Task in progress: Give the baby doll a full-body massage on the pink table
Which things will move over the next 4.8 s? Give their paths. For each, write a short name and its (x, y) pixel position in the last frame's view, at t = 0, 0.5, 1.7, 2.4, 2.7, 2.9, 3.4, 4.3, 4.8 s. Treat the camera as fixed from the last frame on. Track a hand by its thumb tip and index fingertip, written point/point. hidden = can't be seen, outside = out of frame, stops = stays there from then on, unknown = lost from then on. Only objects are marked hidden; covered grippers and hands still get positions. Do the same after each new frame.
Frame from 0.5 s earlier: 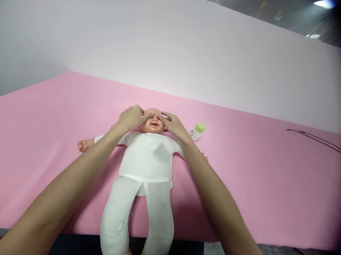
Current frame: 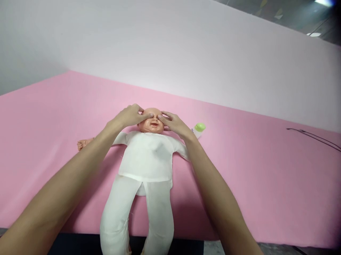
right hand: (156, 114)/(155, 117) (161, 117)/(156, 114) (158, 116)/(155, 115) (165, 123)/(156, 119) (175, 125)/(166, 116) (218, 110)/(209, 105) (201, 134)/(200, 124) (185, 148)/(188, 125) (192, 168)/(202, 166)

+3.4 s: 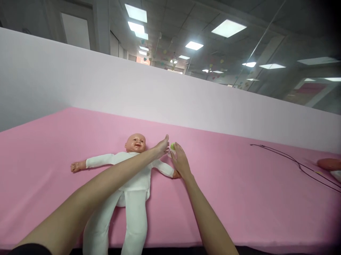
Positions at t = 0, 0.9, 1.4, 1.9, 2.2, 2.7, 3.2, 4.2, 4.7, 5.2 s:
left hand: (168, 135)/(172, 143) (154, 137)/(169, 147) (101, 167)/(98, 165) (97, 159)/(95, 152) (106, 145)/(102, 138) (124, 155)/(124, 146) (121, 158)/(129, 152) (118, 156)/(125, 148) (113, 149)/(112, 149) (115, 160)/(127, 153)
right hand: (172, 150)/(173, 143) (156, 159)/(159, 143) (167, 179)/(175, 176) (173, 178)/(178, 171) (168, 151)/(170, 148) (154, 163)/(159, 148) (150, 168)/(142, 164) (156, 168)/(146, 162) (152, 163)/(152, 156) (155, 168)/(146, 163)

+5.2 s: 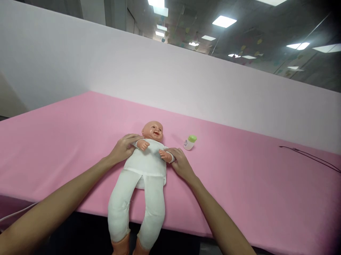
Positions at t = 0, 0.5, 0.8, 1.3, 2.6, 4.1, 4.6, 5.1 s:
left hand: (133, 146)/(145, 140) (134, 146)/(145, 139) (134, 145)/(144, 139) (134, 145)/(144, 139) (135, 142)/(140, 139) (133, 145)/(144, 140) (135, 140)/(134, 140) (137, 142)/(141, 138)

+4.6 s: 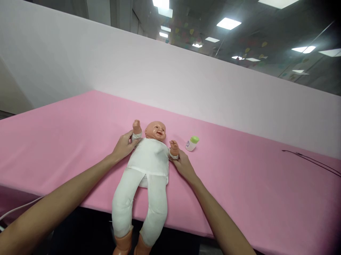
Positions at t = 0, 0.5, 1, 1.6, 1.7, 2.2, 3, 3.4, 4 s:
left hand: (138, 139)/(138, 139) (141, 141)/(144, 137) (142, 141)/(146, 135) (142, 142)/(145, 135) (142, 142)/(145, 136) (142, 142)/(145, 137) (141, 142)/(144, 138) (140, 141)/(142, 138) (137, 146)/(148, 142)

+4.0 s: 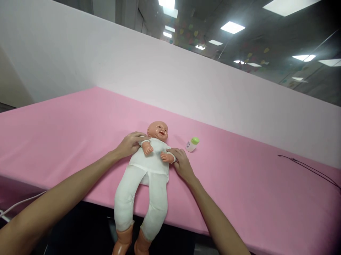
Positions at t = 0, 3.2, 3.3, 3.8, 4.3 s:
right hand: (173, 158)/(166, 153) (173, 153)/(171, 148) (172, 158)/(166, 151) (173, 151)/(172, 147) (172, 152)/(171, 147)

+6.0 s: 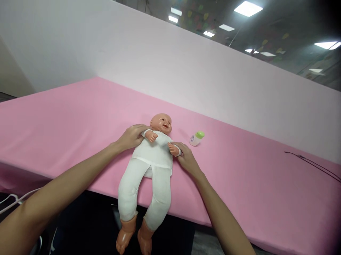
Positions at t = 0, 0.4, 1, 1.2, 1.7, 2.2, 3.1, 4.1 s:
left hand: (143, 137)/(153, 132) (144, 136)/(153, 132) (142, 126)/(141, 123) (144, 136)/(152, 131) (133, 121)/(116, 105) (126, 123)/(122, 115) (162, 163)/(164, 163) (156, 213)/(170, 201)
right hand: (176, 152)/(169, 144) (176, 151)/(169, 144) (175, 147)/(174, 142) (175, 152)/(169, 146) (195, 138)/(195, 138) (193, 145)/(194, 146) (197, 145)/(196, 150) (207, 139)/(202, 137)

